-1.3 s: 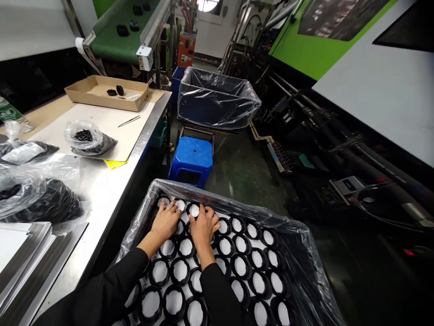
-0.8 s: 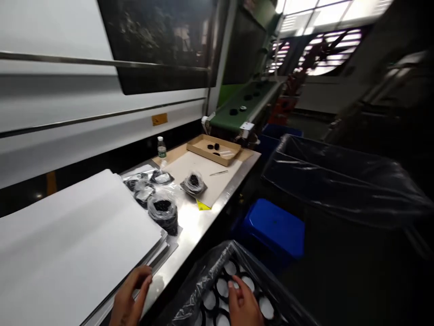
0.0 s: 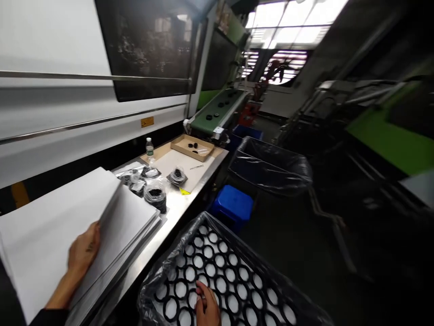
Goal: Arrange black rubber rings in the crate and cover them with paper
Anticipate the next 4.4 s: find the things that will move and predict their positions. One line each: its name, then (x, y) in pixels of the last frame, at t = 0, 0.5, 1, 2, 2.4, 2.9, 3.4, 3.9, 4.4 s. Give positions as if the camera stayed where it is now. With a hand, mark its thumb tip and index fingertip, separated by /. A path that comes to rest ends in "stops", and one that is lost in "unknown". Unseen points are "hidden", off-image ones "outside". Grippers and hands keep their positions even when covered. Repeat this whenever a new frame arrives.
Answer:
large white paper sheet: (58, 231) (234, 310) outside (227, 318) (226, 309) (226, 308) (229, 310) (228, 310) (218, 313)
left hand: (100, 228)/(101, 227) outside (212, 312)/(210, 298) (208, 255)/(209, 245) (213, 245)/(213, 237) (214, 242)/(214, 232) (220, 239)/(213, 229) (220, 240)/(216, 231) (182, 298)/(200, 281)
right hand: (198, 292)/(195, 282) outside unknown

